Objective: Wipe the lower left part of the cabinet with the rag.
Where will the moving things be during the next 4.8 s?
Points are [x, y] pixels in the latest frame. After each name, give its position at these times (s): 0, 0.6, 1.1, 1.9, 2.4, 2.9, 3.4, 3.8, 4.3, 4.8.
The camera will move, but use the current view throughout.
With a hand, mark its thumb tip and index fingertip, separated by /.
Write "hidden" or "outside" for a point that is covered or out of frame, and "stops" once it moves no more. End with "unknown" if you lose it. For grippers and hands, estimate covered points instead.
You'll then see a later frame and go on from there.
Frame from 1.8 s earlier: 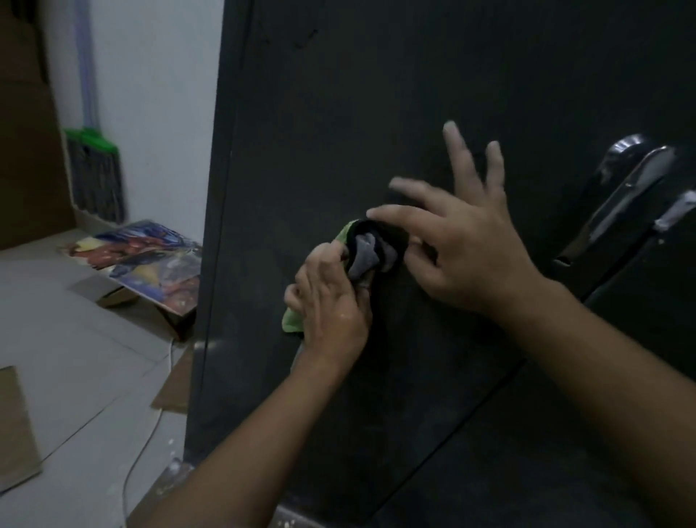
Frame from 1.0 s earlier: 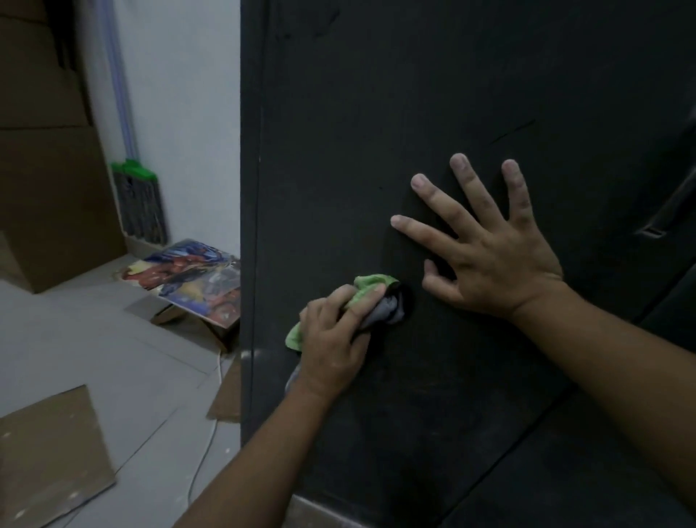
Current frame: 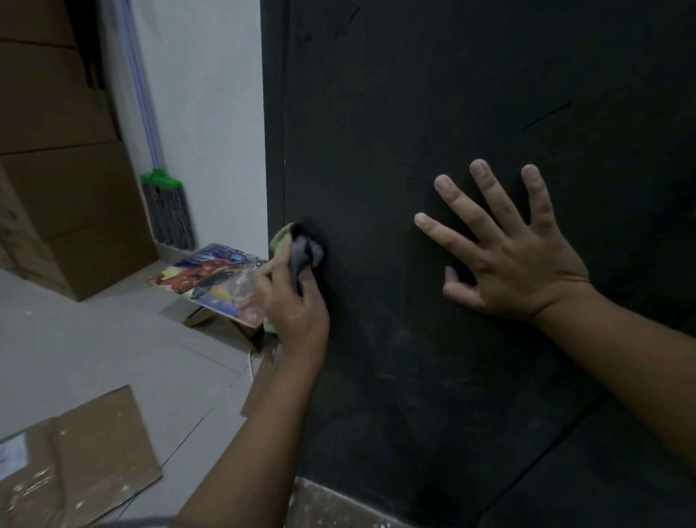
green and grey rag: [298, 256] [385, 346] [297, 352] [458, 383] [382, 360] [538, 334] [494, 268] [588, 256] [561, 378] [629, 348]
left hand: [303, 266]/[285, 239] [384, 355]/[396, 331] [293, 353]/[282, 340] [466, 395]/[460, 366] [382, 377]/[367, 345] [537, 357]/[531, 313] [483, 241]/[462, 195] [580, 282]/[598, 224] [605, 399]/[625, 382] [628, 361]/[674, 332]
right hand: [448, 261]/[426, 201] [447, 263]/[423, 205] [447, 262]/[425, 204] [448, 265]/[423, 206] [450, 263]/[427, 211] [648, 390]/[675, 323] [656, 417]/[682, 347] [689, 402]/outside [683, 406]/outside [676, 405]/outside

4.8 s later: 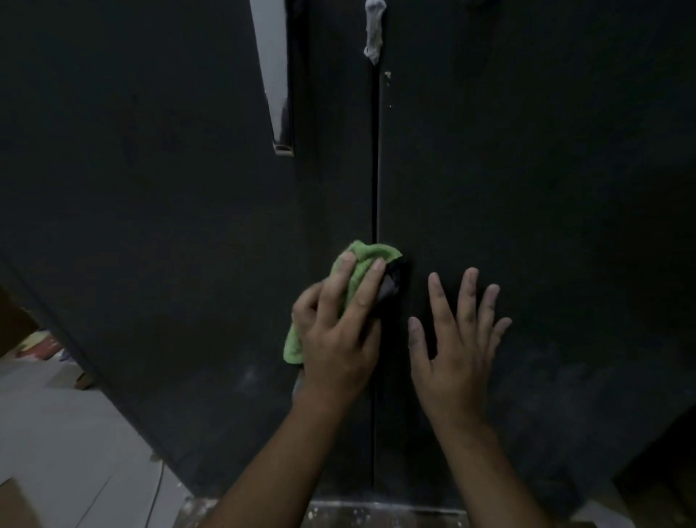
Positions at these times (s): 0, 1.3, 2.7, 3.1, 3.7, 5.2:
green and grey rag: [353, 285] [316, 377] hidden [298, 395] [126, 449] [206, 513]
left hand: [366, 296]/[372, 261] [318, 397]/[324, 376] unknown
right hand: [416, 321]/[439, 273] [348, 366]/[341, 315] [322, 363]/[298, 311] [317, 370]/[305, 313] [223, 396]/[193, 354] [195, 451]/[180, 412]

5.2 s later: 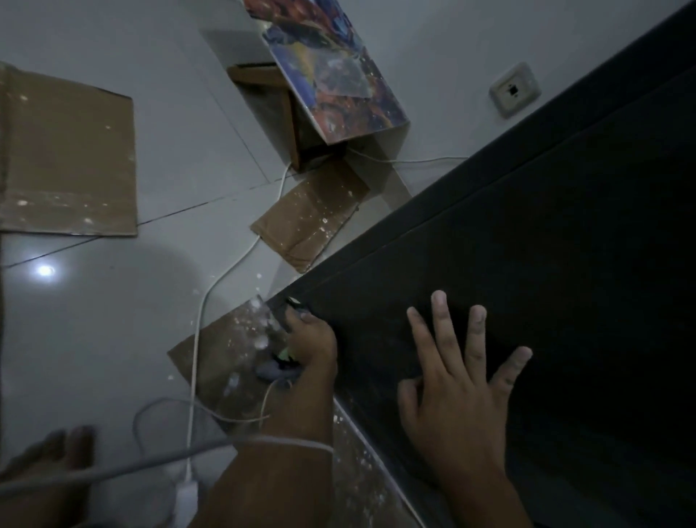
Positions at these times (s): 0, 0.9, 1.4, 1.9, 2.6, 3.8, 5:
green and grey rag: [285, 348] [372, 362] [383, 292] [443, 433] [545, 487] outside [382, 398]
left hand: [301, 314]/[288, 307] [399, 362]/[383, 339] [395, 293]/[379, 269] [483, 452]/[489, 440] [572, 490]/[580, 470] outside [396, 405]/[378, 389]
right hand: [413, 377]/[422, 309] [572, 469]/[645, 409] [585, 504]/[633, 440] [607, 520]/[660, 460] outside outside outside/[642, 493]

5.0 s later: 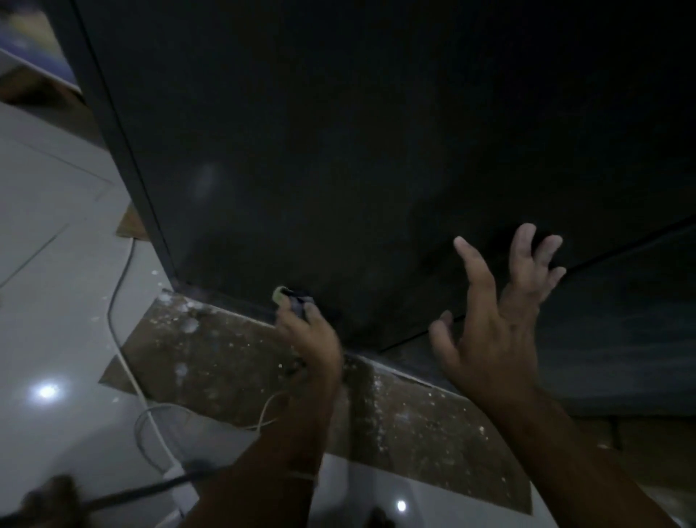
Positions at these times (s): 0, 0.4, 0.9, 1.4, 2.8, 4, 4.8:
green and grey rag: [294, 305] [316, 325] [313, 330] [311, 334] [373, 321] [487, 330] outside
right hand: [447, 309]/[465, 237] [453, 311]/[468, 238] [456, 306]/[462, 242] [456, 310]/[461, 243] [478, 325]/[458, 260] [581, 373]/[585, 276] outside

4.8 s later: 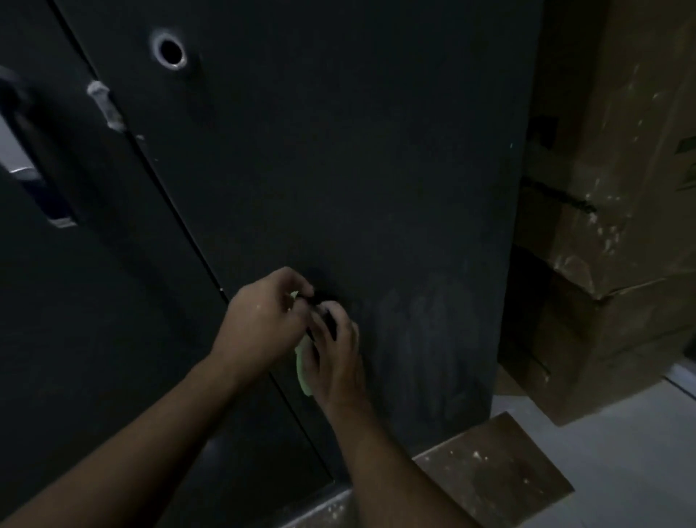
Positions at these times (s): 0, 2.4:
green and grey rag: [312, 332] [391, 346]
left hand: [307, 299]/[313, 289] [363, 267]/[379, 229]
right hand: [301, 340]/[302, 304] [370, 341]/[366, 328]

